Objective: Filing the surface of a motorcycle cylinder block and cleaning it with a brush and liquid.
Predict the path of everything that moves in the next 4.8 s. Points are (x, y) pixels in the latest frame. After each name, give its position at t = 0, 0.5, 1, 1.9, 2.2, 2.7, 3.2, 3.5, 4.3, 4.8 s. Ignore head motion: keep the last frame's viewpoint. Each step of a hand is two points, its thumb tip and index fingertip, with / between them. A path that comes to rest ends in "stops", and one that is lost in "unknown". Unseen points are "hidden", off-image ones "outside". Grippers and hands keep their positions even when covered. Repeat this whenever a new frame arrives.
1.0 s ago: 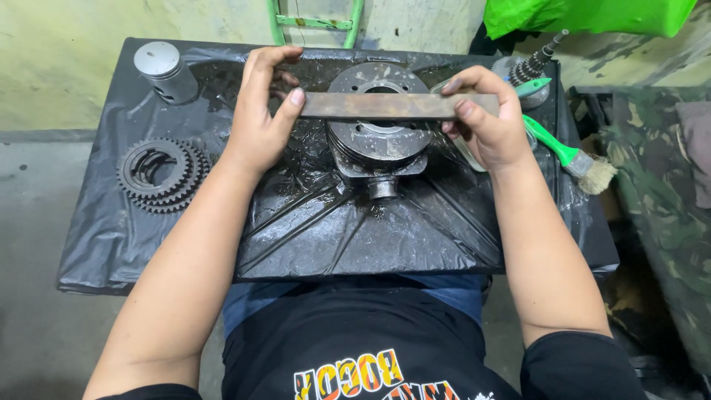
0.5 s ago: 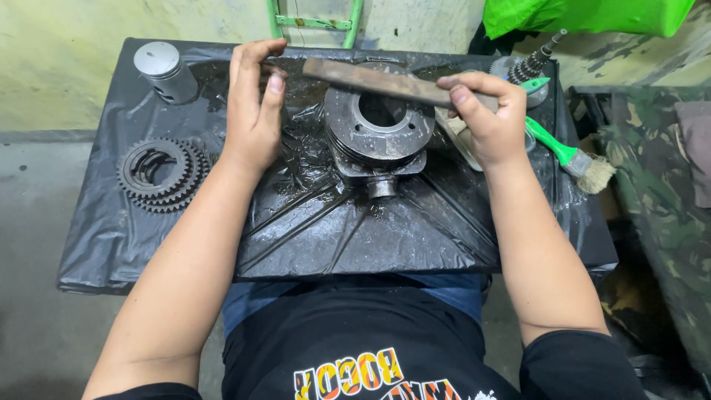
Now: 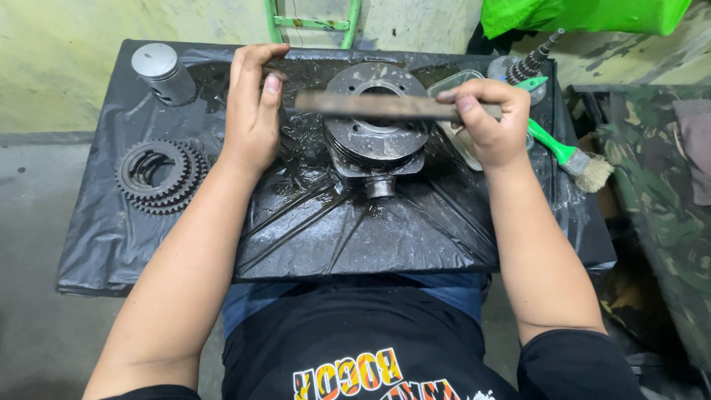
flat metal file: (396, 107) (409, 80) (385, 84) (379, 89) (388, 81) (385, 83) (390, 81) (388, 86) (352, 192) (357, 168)
left hand: (271, 79)/(285, 50) (276, 79)/(289, 52) (279, 79)/(288, 53) (278, 77)/(289, 54) (280, 77)/(290, 55) (273, 75)/(290, 54) (273, 76)/(291, 55) (272, 75)/(291, 55) (193, 60)/(271, 51) (225, 69)/(293, 70)
right hand: (458, 97)/(445, 98) (454, 88)/(448, 85) (435, 100)/(427, 88) (441, 98)/(425, 90) (446, 90)/(431, 82) (449, 86)/(432, 83) (451, 87)/(434, 82) (449, 91)/(432, 86) (401, 225)/(399, 197) (400, 203)/(401, 183)

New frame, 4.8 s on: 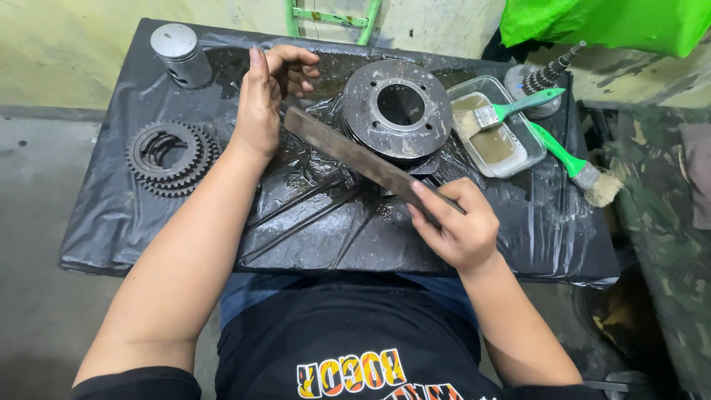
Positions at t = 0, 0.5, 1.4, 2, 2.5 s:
flat metal file: (373, 166) (365, 174) (379, 179) (365, 173) (382, 180)
right hand: (413, 203)/(417, 183) (397, 221)/(403, 200) (413, 219)/(415, 202) (398, 215)/(403, 197) (433, 222)/(422, 206)

